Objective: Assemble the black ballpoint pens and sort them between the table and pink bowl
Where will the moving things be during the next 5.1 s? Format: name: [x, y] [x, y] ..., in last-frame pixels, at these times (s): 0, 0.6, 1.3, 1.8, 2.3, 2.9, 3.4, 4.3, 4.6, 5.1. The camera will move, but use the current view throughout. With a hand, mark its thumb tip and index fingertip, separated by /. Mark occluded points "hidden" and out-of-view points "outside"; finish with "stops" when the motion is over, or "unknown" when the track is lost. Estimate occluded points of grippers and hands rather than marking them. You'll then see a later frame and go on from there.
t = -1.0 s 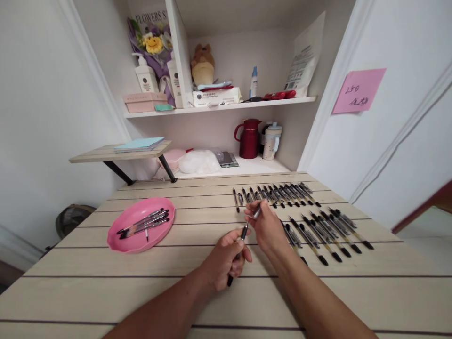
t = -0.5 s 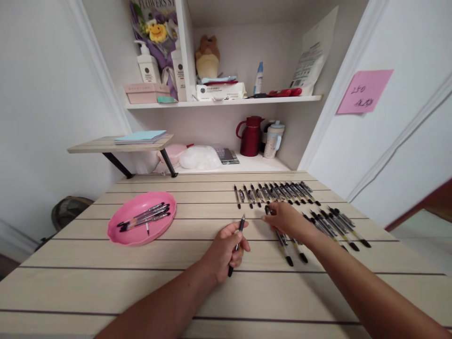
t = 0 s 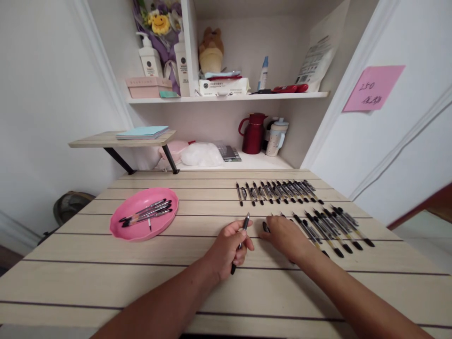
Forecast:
black ballpoint pen: [240, 245] [241, 245] [247, 255] [247, 256] [246, 253] [246, 251] [249, 251] [243, 249] stops
left hand: [248, 232]/[252, 225] [250, 233]/[253, 226] [258, 240]/[260, 243] [257, 238]/[261, 244] [255, 235]/[259, 242] [254, 235]/[259, 241] [256, 238]/[262, 245] [250, 233]/[257, 235] stops
right hand: [265, 233]/[269, 231] [267, 232]/[269, 230] [261, 222]/[260, 229] [263, 221]/[262, 231] [262, 222]/[260, 228] [264, 220]/[259, 223] [269, 218]/[261, 220] [280, 246]/[287, 255] [279, 244]/[288, 253] [280, 243]/[285, 251]

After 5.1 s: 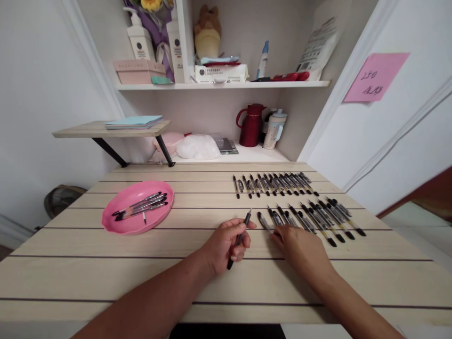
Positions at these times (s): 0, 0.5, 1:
right hand: [275, 234]/[280, 242] [270, 228]/[277, 235] [272, 225]/[277, 232]

